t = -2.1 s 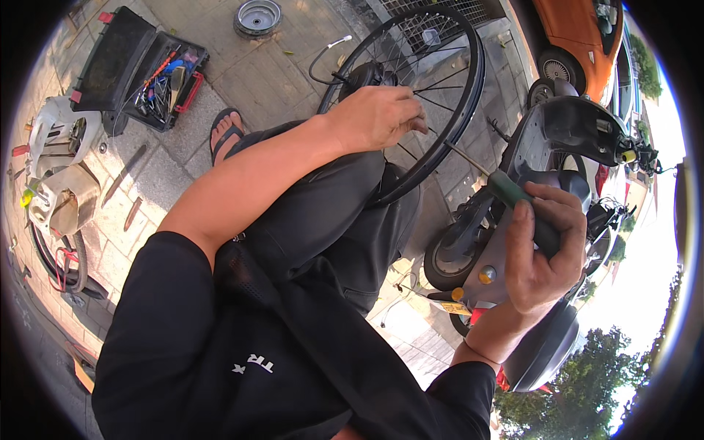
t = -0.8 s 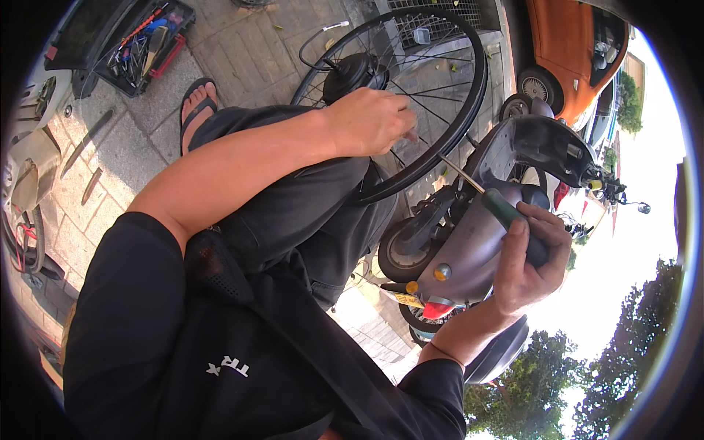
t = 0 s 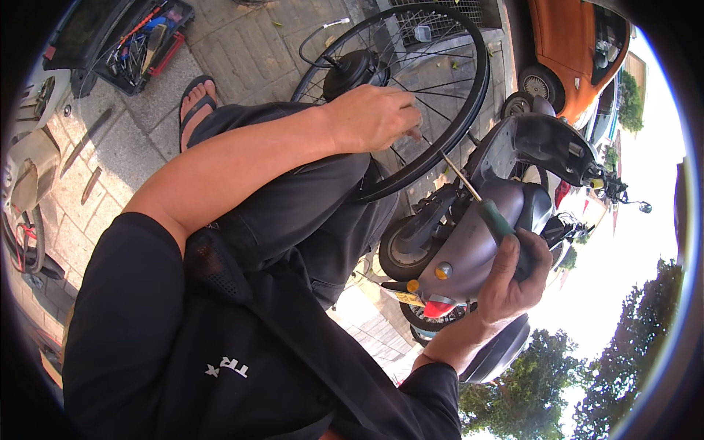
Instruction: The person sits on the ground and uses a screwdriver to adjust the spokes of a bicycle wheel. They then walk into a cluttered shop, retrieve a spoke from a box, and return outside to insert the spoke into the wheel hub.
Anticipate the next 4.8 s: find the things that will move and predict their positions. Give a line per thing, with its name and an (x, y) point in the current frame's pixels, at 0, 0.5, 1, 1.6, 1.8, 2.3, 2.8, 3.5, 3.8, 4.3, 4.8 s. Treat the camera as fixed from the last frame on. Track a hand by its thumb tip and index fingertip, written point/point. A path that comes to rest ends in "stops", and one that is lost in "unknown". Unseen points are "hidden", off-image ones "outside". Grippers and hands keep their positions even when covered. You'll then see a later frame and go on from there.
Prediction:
black spoked bicycle wheel with hub motor: (391, 93) (392, 96) (391, 95) (391, 96) (392, 95) (393, 97) (394, 97) (408, 96) stops
left hand: (407, 136)/(404, 124) (410, 133)/(411, 127) (409, 131)/(410, 123) (412, 133)/(411, 124) (412, 133)/(411, 124) (414, 136)/(413, 125) (414, 137)/(413, 126) (419, 144)/(424, 139) (415, 143)/(417, 137) (410, 137)/(413, 135) (411, 138)/(412, 136)
right hand: (503, 245)/(528, 232) (513, 244)/(528, 226) (521, 241)/(541, 220) (525, 230)/(541, 214) (517, 244)/(549, 211) (520, 249)/(559, 222) (502, 258)/(541, 229) (496, 268)/(519, 244) (503, 267)/(520, 240) (505, 251)/(521, 237) (498, 247)/(516, 229)

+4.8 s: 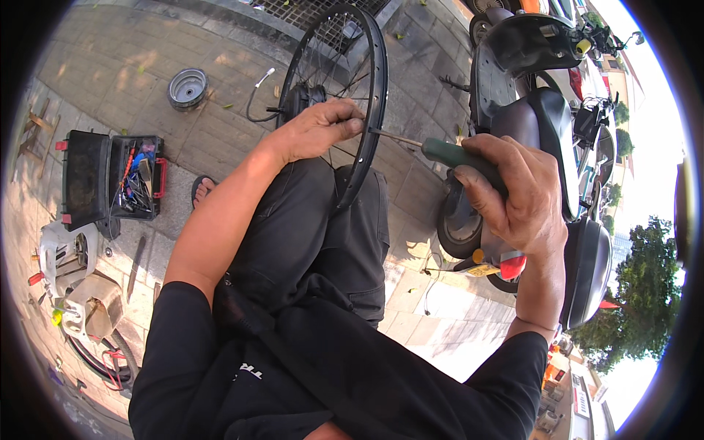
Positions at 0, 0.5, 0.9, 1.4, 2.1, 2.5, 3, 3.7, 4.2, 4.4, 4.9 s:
green-handled screwdriver: (442, 152) (440, 148) (442, 150) (445, 155) (450, 156) (437, 145) (446, 233) (442, 347) (498, 373) (447, 351) (394, 162)
left hand: (358, 129)/(361, 127) (361, 128)/(364, 126) (362, 125)/(365, 125) (365, 124)/(377, 121) (378, 131)/(380, 121) (372, 119)/(374, 115) (249, 288)/(253, 287) (268, 351)/(280, 335) (290, 411)/(300, 375) (235, 406)/(241, 380) (192, 306)/(187, 278)
right hand: (477, 175)/(477, 146) (476, 176)/(479, 130) (473, 171)/(477, 130) (473, 166)/(487, 139) (476, 174)/(504, 121) (462, 148)/(493, 112) (375, 407)/(358, 417) (422, 409)/(406, 412) (491, 420)/(484, 422) (451, 407)/(447, 403) (391, 174)/(388, 158)

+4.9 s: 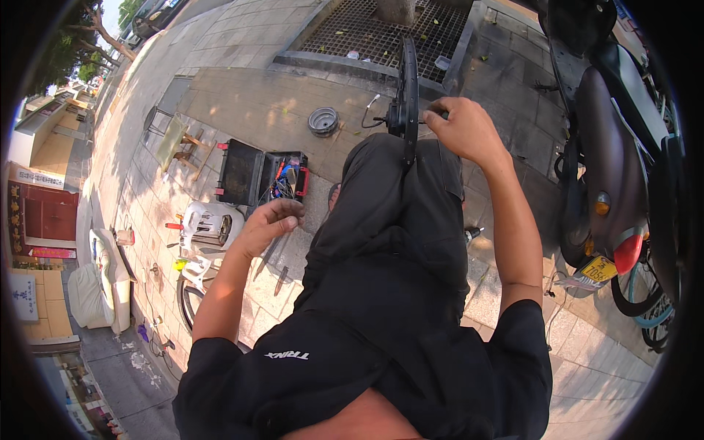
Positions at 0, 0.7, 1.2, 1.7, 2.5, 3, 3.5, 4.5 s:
black spoked bicycle wheel with hub motor: (406, 106) (403, 114) (409, 104) (405, 99) (414, 85) (418, 83) (429, 86) (457, 135)
green-handled screwdriver: (436, 112) hidden hidden (417, 81) hidden hidden hidden (532, 167)
left hand: (295, 222)/(300, 210) (419, 121)/(398, 103) (417, 94)/(418, 85) (363, 64)/(362, 61) (351, 91)/(351, 90) (347, 90)/(346, 93) (358, 93)/(355, 91) (350, 91)/(347, 84)
right hand: (430, 117)/(436, 115) (404, 86)/(417, 93) (419, 83)/(422, 76) (396, 82)/(412, 64) (420, 47)/(441, 34) (435, 40)/(454, 32) (447, 45)/(466, 41) (512, 146)/(516, 149)

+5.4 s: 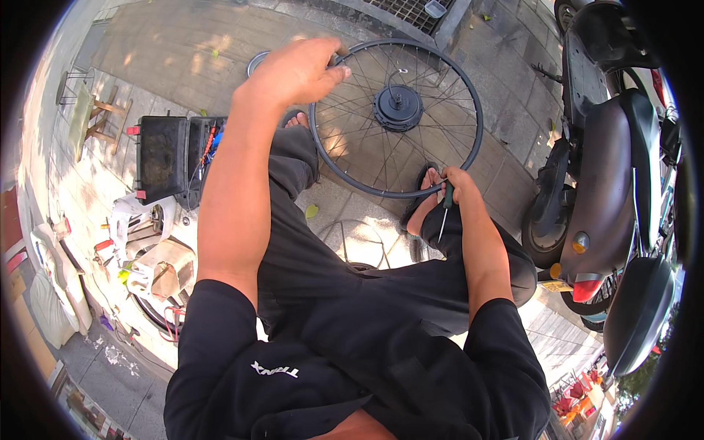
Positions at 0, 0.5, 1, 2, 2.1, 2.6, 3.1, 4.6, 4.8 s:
left hand: (344, 69)/(337, 51) (345, 71)/(341, 52) (330, 99)/(330, 70) (373, 196)/(367, 179) (367, 202)/(361, 189) (268, 246)/(268, 237) (147, 304)/(160, 292) unknown
right hand: (441, 172)/(443, 175) (450, 174)/(449, 178) (368, 203)/(374, 185) (395, 187)/(386, 170) (395, 180)/(389, 165) (440, 210)/(435, 189) (479, 149)/(482, 155) (155, 217)/(159, 208) (160, 299)/(162, 289)

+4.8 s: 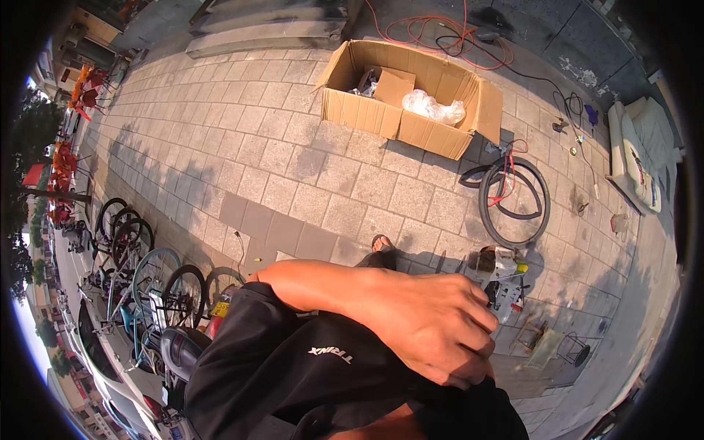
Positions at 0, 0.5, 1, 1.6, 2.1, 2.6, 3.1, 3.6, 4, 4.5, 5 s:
left hand: (464, 380)/(474, 369) (396, 172)/(407, 169) (348, 7)/(337, 10) outside/(219, 2) outside outside outside (210, 2)/(212, 6) (194, 39)/(192, 40) outside outside
right hand: (461, 316)/(459, 318) (452, 202)/(453, 206) (395, 115)/(398, 119) (297, 69)/(300, 72) (257, 51)/(259, 54) (240, 34)/(242, 36) (250, 17)/(252, 17) outside outside outside outside

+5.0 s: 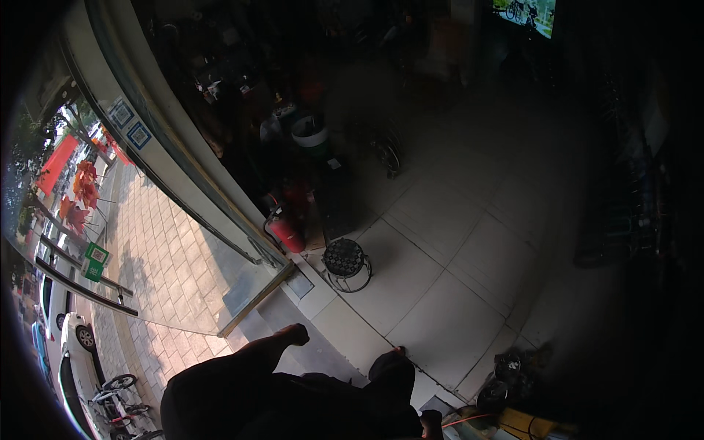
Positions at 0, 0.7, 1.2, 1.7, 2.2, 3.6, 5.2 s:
left hand: (309, 339)/(304, 338) (368, 277)/(366, 280) (391, 196)/(390, 195) (412, 179)/(413, 184) (365, 95)/(364, 99) (333, 68)/(335, 70) (352, 79)/(355, 83)
right hand: (423, 408)/(423, 410) (500, 264)/(498, 267) (500, 191)/(500, 192) (485, 121)/(485, 119) (439, 110)/(440, 111) (364, 50)/(365, 52) (315, 70)/(315, 70)

